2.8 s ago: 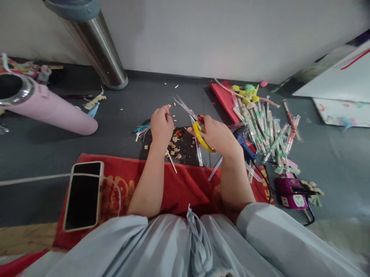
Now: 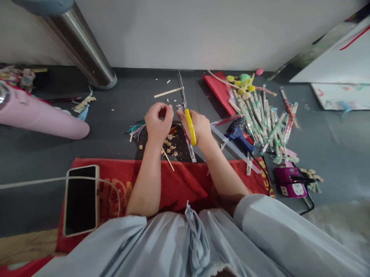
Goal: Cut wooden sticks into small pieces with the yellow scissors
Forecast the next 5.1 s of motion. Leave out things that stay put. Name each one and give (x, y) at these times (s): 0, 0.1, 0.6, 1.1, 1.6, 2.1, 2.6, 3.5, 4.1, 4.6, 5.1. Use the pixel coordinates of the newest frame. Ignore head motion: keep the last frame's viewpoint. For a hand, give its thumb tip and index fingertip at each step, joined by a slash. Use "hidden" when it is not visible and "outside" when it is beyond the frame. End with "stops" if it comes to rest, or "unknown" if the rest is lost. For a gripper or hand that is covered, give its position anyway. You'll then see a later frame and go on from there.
yellow-handled scissors: (186, 109) (186, 109) (185, 110) (183, 109) (181, 109) (181, 109) (180, 109) (178, 108) (177, 108) (172, 110) (184, 115)
thin wooden stick: (168, 92) (167, 92) (167, 91) (166, 92) (164, 91) (163, 92) (163, 92) (160, 93) (159, 94) (159, 96) (165, 112)
left hand: (172, 105)/(169, 112) (175, 106)/(175, 110) (189, 121)/(187, 119) (194, 140)/(192, 114) (195, 134)/(188, 103) (194, 133)/(190, 112) (193, 133)/(188, 106) (182, 123)/(180, 109) (174, 117)/(174, 110) (149, 104)/(155, 105) (152, 106)/(158, 106)
right hand: (177, 110)/(183, 121) (176, 110)/(182, 122) (177, 116)/(180, 121) (174, 112)/(180, 119) (172, 113)/(180, 119) (171, 113)/(178, 118) (172, 113)/(178, 119) (172, 112)/(178, 120) (170, 112)/(177, 120) (166, 115)/(175, 123) (181, 118)/(192, 118)

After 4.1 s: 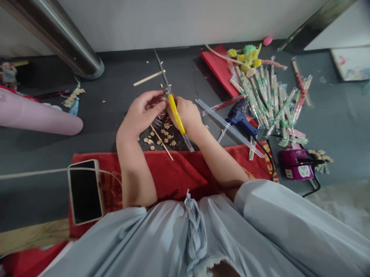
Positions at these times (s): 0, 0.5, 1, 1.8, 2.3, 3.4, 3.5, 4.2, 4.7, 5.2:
yellow-handled scissors: (170, 93) (165, 96) (178, 101) (178, 105) (179, 106) (179, 106) (179, 106) (179, 107) (179, 101) (179, 100)
thin wooden stick: (149, 78) (148, 81) (157, 99) (159, 99) (161, 103) (162, 103) (162, 103) (164, 103) (162, 94) (162, 94)
left hand: (166, 103)/(166, 95) (137, 92)/(144, 91) (142, 93)/(148, 93) (159, 104)/(161, 110) (159, 107)/(161, 112) (160, 107)/(160, 115) (160, 108)/(161, 115) (162, 107)/(160, 117) (161, 99)/(162, 109) (164, 96)/(163, 109)
right hand: (162, 99)/(172, 108) (158, 103)/(170, 111) (174, 104)/(188, 104) (171, 111)/(188, 107) (171, 113)/(189, 107) (172, 113)/(189, 108) (172, 114)/(188, 108) (173, 112)/(189, 112) (170, 109)/(188, 105) (170, 111)/(188, 103)

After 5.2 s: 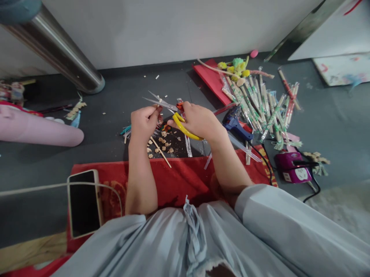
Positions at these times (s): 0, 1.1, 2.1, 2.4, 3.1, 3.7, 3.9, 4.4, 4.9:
left hand: (161, 108)/(161, 119) (161, 110)/(162, 119) (162, 110)/(161, 119) (161, 108)/(162, 115) stops
right hand: (166, 121)/(183, 112) (165, 121)/(181, 113) (166, 120)/(182, 118) (164, 122)/(181, 112) (166, 125)/(179, 112) (165, 130)/(180, 112) (166, 130)/(181, 113) (166, 130)/(181, 114) (167, 123)/(181, 115)

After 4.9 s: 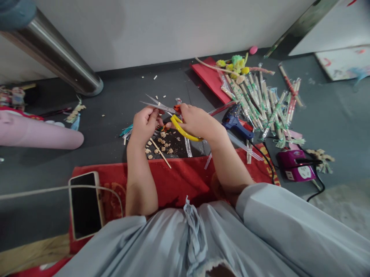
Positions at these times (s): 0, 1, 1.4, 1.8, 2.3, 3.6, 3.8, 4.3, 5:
left hand: (159, 108)/(162, 115) (158, 109)/(161, 114) (158, 108)/(161, 112) (159, 108)/(163, 113) (161, 107)/(163, 113) (157, 116)/(157, 121) (160, 116)/(159, 118) (162, 112)/(161, 111) (162, 106)/(159, 111)
right hand: (166, 123)/(179, 115) (164, 123)/(181, 117) (165, 123)/(182, 116) (167, 127)/(183, 119) (169, 126)/(181, 120) (181, 123)/(186, 118) (181, 123)/(185, 118) (177, 122)/(182, 111) (173, 124)/(178, 105)

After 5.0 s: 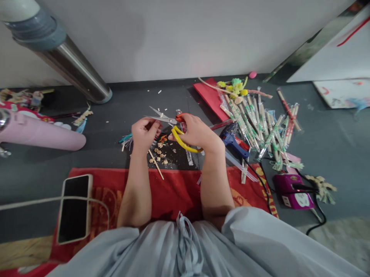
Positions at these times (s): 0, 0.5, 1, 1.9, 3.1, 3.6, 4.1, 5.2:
right hand: (170, 136)/(177, 119) (170, 136)/(178, 119) (169, 136)/(178, 121) (169, 133)/(179, 130) (163, 136)/(173, 126) (164, 136)/(173, 121) (163, 137)/(173, 122) (167, 131)/(177, 127)

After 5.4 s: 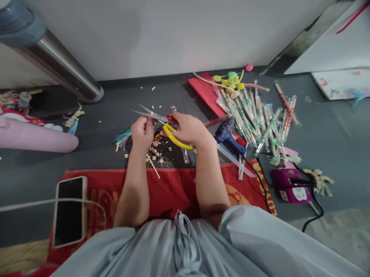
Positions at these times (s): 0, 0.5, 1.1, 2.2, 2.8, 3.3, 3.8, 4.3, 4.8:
right hand: (161, 130)/(172, 125) (160, 133)/(171, 128) (158, 136)/(166, 117) (156, 132)/(168, 123) (156, 132)/(170, 127) (154, 136)/(164, 119) (156, 138)/(166, 119) (158, 134)/(168, 125) (157, 134)/(170, 127)

